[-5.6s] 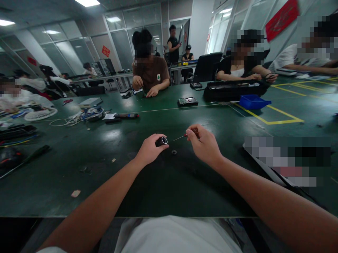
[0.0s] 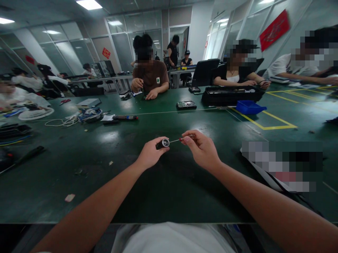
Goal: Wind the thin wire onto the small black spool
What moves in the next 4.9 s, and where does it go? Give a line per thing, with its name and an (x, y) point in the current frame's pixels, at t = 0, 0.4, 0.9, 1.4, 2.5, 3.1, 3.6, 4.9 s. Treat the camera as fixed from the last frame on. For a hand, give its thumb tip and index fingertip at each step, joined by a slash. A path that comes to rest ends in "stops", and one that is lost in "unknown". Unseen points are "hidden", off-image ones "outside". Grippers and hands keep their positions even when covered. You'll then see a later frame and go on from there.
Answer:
right hand: (185, 137)/(182, 136) (181, 138)/(185, 143) (181, 141)/(179, 140) (181, 142)/(178, 142) (183, 139)/(181, 139) (188, 130)/(187, 134) (184, 135)/(183, 136) (186, 136)/(185, 136)

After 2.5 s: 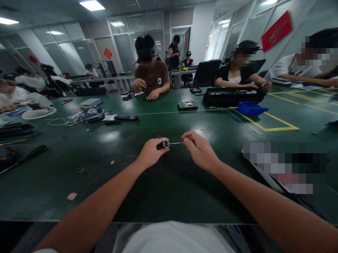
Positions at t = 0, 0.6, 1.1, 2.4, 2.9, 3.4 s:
right hand: (185, 140)/(182, 139) (190, 131)/(189, 135) (186, 135)/(185, 136) stops

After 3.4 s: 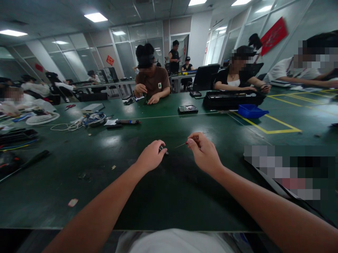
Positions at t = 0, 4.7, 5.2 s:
right hand: (189, 139)/(188, 141) (185, 142)/(183, 144) (183, 142)/(186, 148)

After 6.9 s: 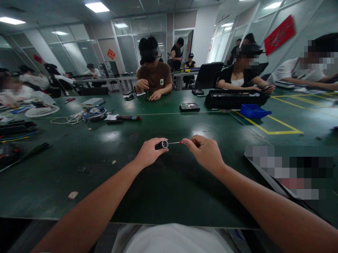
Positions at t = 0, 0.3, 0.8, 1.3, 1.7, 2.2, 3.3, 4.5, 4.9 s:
thin red-handled screwdriver: (181, 143) (180, 143) (181, 143) (180, 144) (182, 146) (183, 146) (188, 140) (183, 145) (182, 144)
right hand: (183, 140)/(188, 148) (184, 139)/(187, 148) (184, 139)/(187, 148) (182, 143)/(184, 147) (183, 143)/(182, 145) (184, 143)/(181, 140) (191, 133)/(190, 136) (186, 142)/(181, 138) (186, 143)/(183, 139)

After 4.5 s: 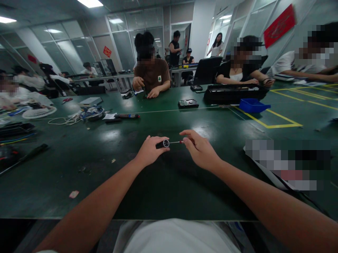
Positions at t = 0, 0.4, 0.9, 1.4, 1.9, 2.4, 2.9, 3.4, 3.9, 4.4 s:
thin red-handled screwdriver: (182, 142) (181, 141) (185, 138) (184, 139) (181, 141) (186, 138) stops
left hand: (168, 148)/(169, 140) (169, 148)/(170, 139) (170, 149)/(171, 139) (169, 148)/(170, 138) (169, 148)/(170, 139) (170, 150)/(170, 141) (170, 150)/(169, 140) (169, 147)/(168, 139) (167, 146)/(167, 140) (170, 154)/(172, 151)
right hand: (184, 138)/(179, 135) (184, 140)/(181, 135) (190, 129)/(187, 134) (187, 134)/(185, 136) (184, 137)/(182, 139) (189, 135)/(186, 136) (188, 135)/(187, 138) (189, 133)/(188, 134) (187, 135)/(188, 134) (185, 136)/(186, 135)

